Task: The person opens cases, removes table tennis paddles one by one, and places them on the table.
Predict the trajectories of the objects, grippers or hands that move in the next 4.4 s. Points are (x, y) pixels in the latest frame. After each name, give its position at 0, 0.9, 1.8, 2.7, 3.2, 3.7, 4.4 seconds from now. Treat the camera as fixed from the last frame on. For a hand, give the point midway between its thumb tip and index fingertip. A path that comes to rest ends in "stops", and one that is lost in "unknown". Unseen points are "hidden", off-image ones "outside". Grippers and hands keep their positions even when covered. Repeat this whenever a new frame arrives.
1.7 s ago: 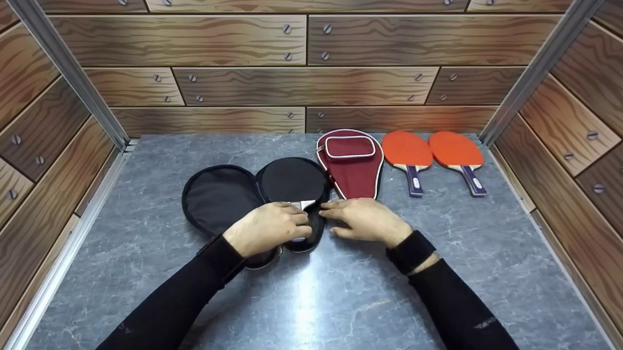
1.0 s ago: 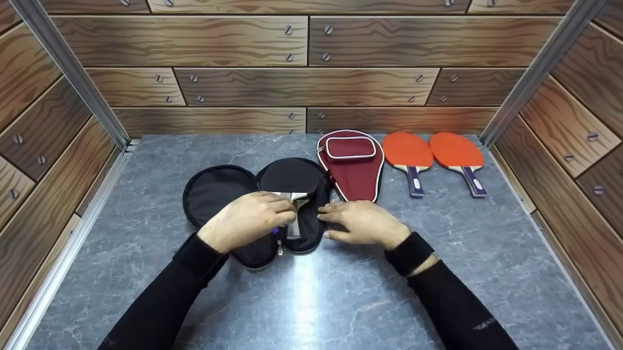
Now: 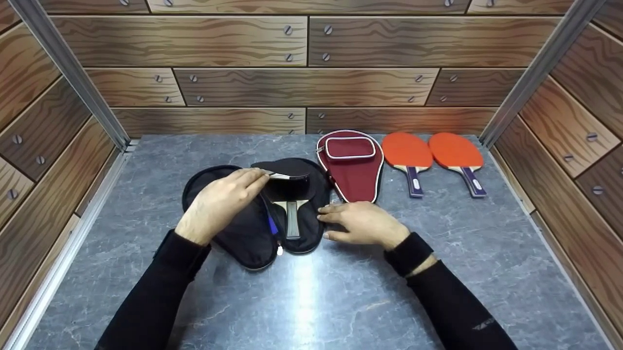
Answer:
black table tennis paddle: (276, 172) (255, 141) (202, 131) (166, 141) (161, 146) (157, 152) (160, 153)
left hand: (269, 185) (238, 164) (193, 149) (161, 157) (155, 163) (159, 174) (166, 178)

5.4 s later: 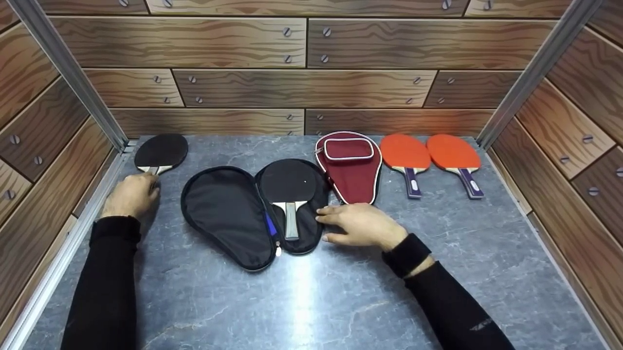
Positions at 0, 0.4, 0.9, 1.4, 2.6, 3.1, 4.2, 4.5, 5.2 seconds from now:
black table tennis paddle: (289, 191) (289, 191) (289, 191) (289, 191) (289, 191) (289, 191) (287, 185) (286, 181) (282, 172)
left hand: (170, 193) (189, 176) (216, 172) (247, 180) (296, 222) (303, 233) (299, 227) (296, 216) (282, 189)

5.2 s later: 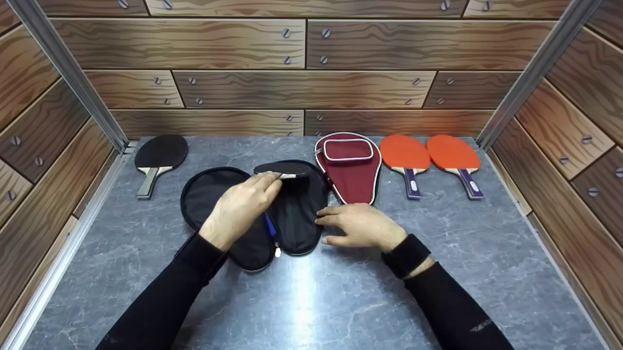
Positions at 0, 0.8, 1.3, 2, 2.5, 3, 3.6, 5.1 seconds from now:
black table tennis paddle: (281, 173) (277, 164) (259, 153) (227, 144) (214, 145) (208, 148) (210, 152) (211, 157)
blue paddle case with black lining: (260, 213) (260, 213) (258, 213) (258, 214) (258, 214) (258, 214) (258, 214) (264, 226)
left hand: (282, 190) (266, 179) (248, 170) (225, 161) (212, 162) (211, 169) (218, 178) (217, 195)
right hand: (329, 235) (328, 236) (329, 237) (329, 238) (329, 237) (329, 237) (329, 238) (339, 249)

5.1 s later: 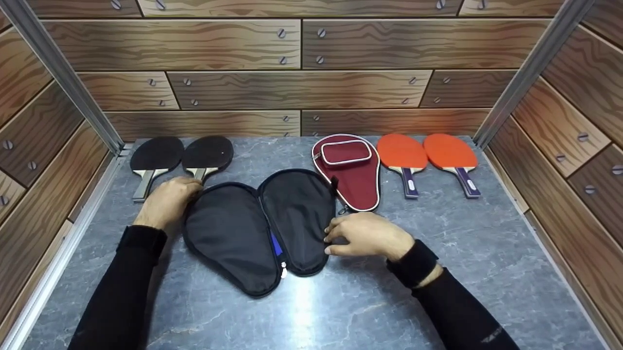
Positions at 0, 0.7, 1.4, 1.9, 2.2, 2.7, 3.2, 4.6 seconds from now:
blue paddle case with black lining: (261, 228) (261, 229) (269, 225) (280, 222) (283, 220) (283, 214) (275, 208) (268, 209)
left hand: (214, 197) (214, 190) (231, 176) (251, 181) (263, 186) (281, 184) (288, 181) (291, 254)
right hand: (337, 250) (336, 250) (335, 249) (334, 248) (334, 249) (326, 248) (328, 244) (339, 227)

